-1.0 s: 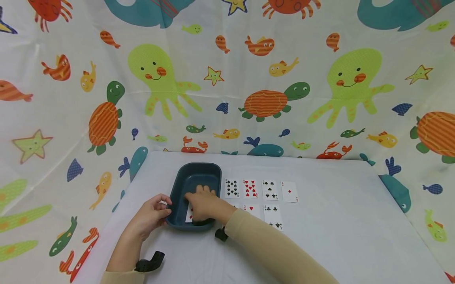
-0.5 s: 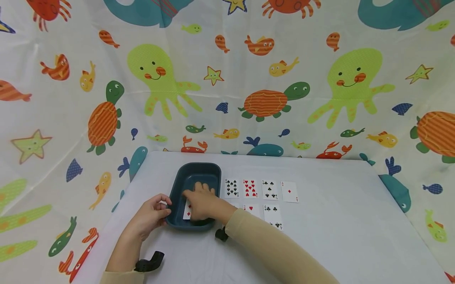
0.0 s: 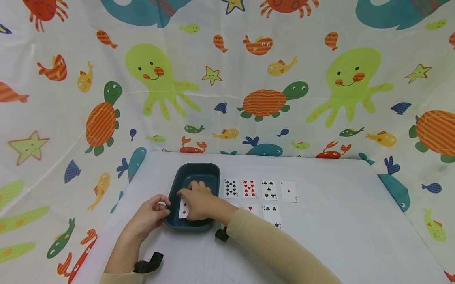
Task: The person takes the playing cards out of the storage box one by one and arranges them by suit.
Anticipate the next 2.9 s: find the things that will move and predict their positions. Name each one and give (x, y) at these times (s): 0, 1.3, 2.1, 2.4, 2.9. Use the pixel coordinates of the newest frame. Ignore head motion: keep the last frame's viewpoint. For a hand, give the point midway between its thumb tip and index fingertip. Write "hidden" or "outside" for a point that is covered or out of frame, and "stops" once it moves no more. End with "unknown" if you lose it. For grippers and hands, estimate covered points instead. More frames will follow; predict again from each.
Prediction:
red diamonds playing card: (187, 207) (219, 203) (260, 212) (275, 215) (292, 219)
right hand: (177, 207) (210, 203) (252, 212) (267, 214) (286, 220)

